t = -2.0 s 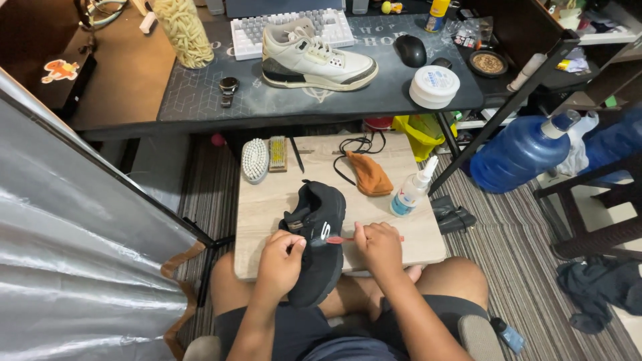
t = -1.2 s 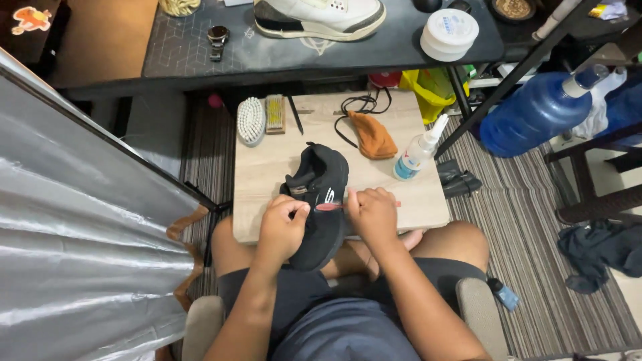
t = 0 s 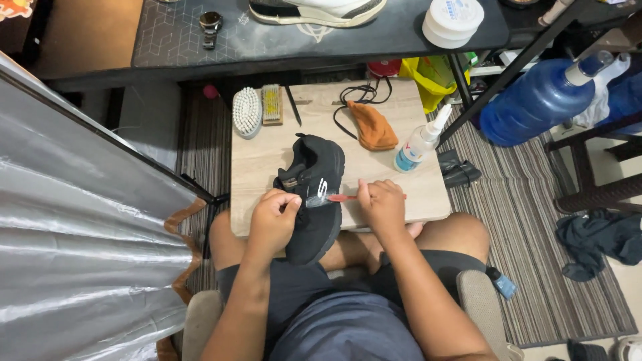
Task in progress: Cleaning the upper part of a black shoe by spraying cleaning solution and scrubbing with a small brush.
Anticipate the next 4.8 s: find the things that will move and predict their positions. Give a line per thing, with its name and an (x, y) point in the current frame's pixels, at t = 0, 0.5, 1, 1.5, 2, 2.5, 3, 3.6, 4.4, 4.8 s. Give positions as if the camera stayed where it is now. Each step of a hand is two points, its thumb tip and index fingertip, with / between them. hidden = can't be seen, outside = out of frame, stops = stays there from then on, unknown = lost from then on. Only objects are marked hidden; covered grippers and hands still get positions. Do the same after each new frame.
red toothbrush: (354, 198) (354, 193) (339, 196) (347, 194) (360, 192) (352, 190) (354, 191) (354, 194) (346, 195) (341, 197)
right hand: (361, 183)/(365, 200) (359, 180)/(365, 197) (339, 180)/(349, 197) (351, 180)/(358, 196) (364, 178)/(371, 196) (355, 176)/(362, 194) (356, 177)/(365, 196) (356, 179)/(364, 197) (348, 180)/(358, 197) (343, 182)/(353, 199)

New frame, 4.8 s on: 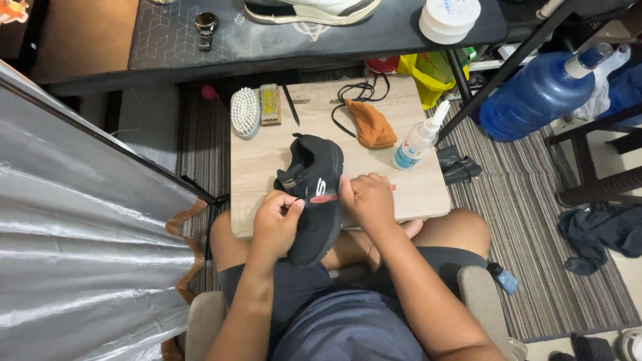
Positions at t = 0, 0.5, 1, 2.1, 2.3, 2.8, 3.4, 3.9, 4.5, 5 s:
red toothbrush: (340, 196) (351, 194) (356, 195) (358, 196) (345, 199) (354, 196) (346, 193) (357, 190) (341, 191) (340, 190)
left hand: (302, 202)/(298, 207) (305, 203)/(303, 208) (303, 202)/(306, 209) (304, 202)/(308, 208) (307, 202)/(311, 209) (295, 200)/(301, 209) (291, 198)/(296, 210) (286, 197)/(291, 207) stops
right hand: (342, 181)/(352, 197) (352, 180)/(361, 197) (360, 182)/(368, 197) (363, 182)/(369, 199) (347, 184)/(356, 200) (358, 183)/(364, 200) (347, 179)/(355, 196) (359, 176)/(365, 194) (342, 177)/(351, 194) (342, 175)/(349, 194)

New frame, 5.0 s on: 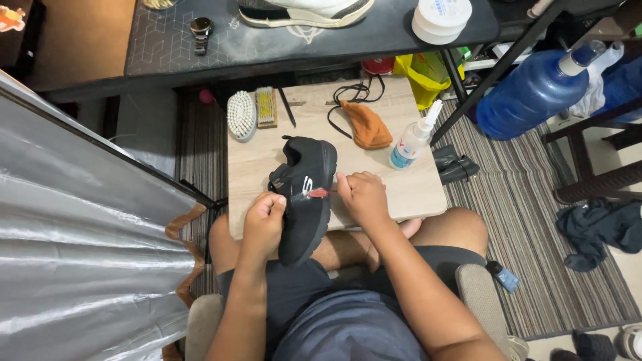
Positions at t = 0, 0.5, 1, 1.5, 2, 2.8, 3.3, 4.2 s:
red toothbrush: (337, 191) (338, 194) (338, 193) (343, 193) (340, 198) (353, 198) (357, 196) (347, 200)
left hand: (282, 198)/(288, 208) (283, 200)/(287, 210) (282, 200)/(287, 210) (285, 199)/(290, 210) (288, 200)/(293, 209) (290, 201)/(294, 210) (289, 201)/(294, 211) (295, 203)/(300, 210)
right hand: (338, 176)/(346, 194) (338, 178)/(349, 196) (340, 178)/(351, 196) (345, 179)/(354, 196) (342, 183)/(353, 199) (356, 184)/(365, 201) (358, 183)/(366, 201) (349, 185)/(358, 202)

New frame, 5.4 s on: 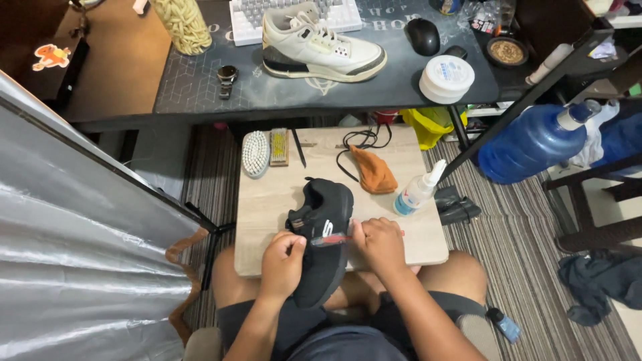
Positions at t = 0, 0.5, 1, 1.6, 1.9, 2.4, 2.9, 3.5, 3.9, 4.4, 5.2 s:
black sneaker with white S logo: (321, 241) (320, 217) (324, 218) (323, 217) (324, 214) (327, 215) (315, 216) stops
red toothbrush: (352, 238) (351, 217) (356, 218) (360, 220) (346, 219) (345, 222) (338, 224) (345, 221) (336, 217) (336, 217) (347, 211)
left hand: (302, 238)/(304, 252) (301, 218)/(307, 224) (309, 218)/(308, 223) (308, 219)/(305, 220) (310, 218)/(306, 216) (313, 218)/(310, 217) (304, 222)/(300, 221) (298, 221)/(296, 221) stops
right hand: (356, 224)/(365, 241) (351, 204)/(363, 219) (359, 212)/(361, 219) (362, 207)/(372, 222) (349, 204)/(361, 221) (347, 207)/(360, 224) (340, 209)/(353, 226) (348, 207)/(358, 222) (337, 203)/(348, 220) (339, 203)/(350, 219) (352, 198)/(362, 215)

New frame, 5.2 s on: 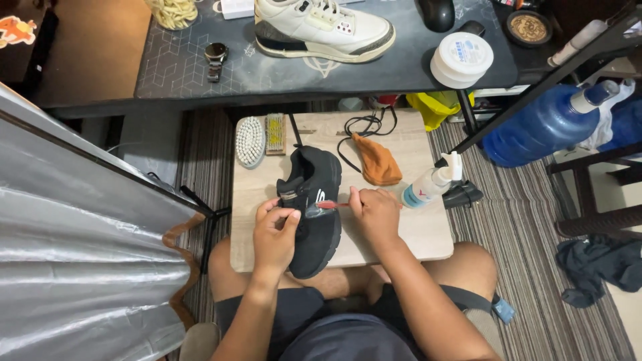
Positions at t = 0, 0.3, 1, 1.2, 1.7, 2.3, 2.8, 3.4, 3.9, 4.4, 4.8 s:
right hand: (352, 191)/(363, 209) (341, 192)/(352, 209) (363, 190)/(371, 207) (347, 193)/(356, 210) (354, 193)/(363, 211) (362, 190)/(369, 207) (345, 187)/(354, 204) (354, 189)/(364, 206) (351, 189)/(363, 204) (352, 194)/(364, 211) (340, 196)/(351, 214)

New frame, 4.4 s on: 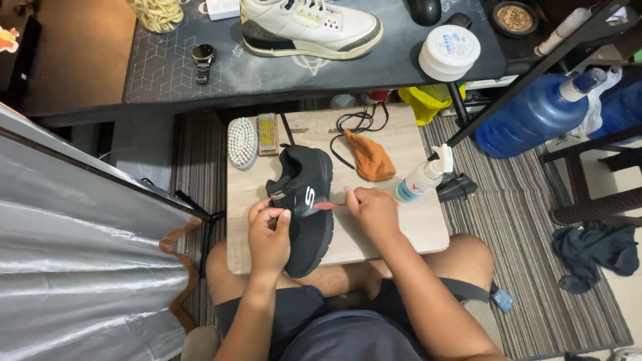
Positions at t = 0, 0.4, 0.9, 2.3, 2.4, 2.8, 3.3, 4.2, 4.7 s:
black sneaker with white S logo: (305, 209) (311, 208) (309, 209) (294, 216) (293, 216) (305, 216) stops
red toothbrush: (344, 206) (335, 210) (339, 208) (317, 217) (318, 216) (327, 216) (330, 216) (341, 208) (339, 205)
right hand: (346, 191)/(359, 207) (334, 194)/(346, 211) (340, 193)/(352, 209) (314, 201)/(328, 218) (316, 199)/(328, 216) (324, 199)/(337, 216) (329, 200)/(341, 217) (342, 195)/(353, 212) (340, 191)/(350, 207)

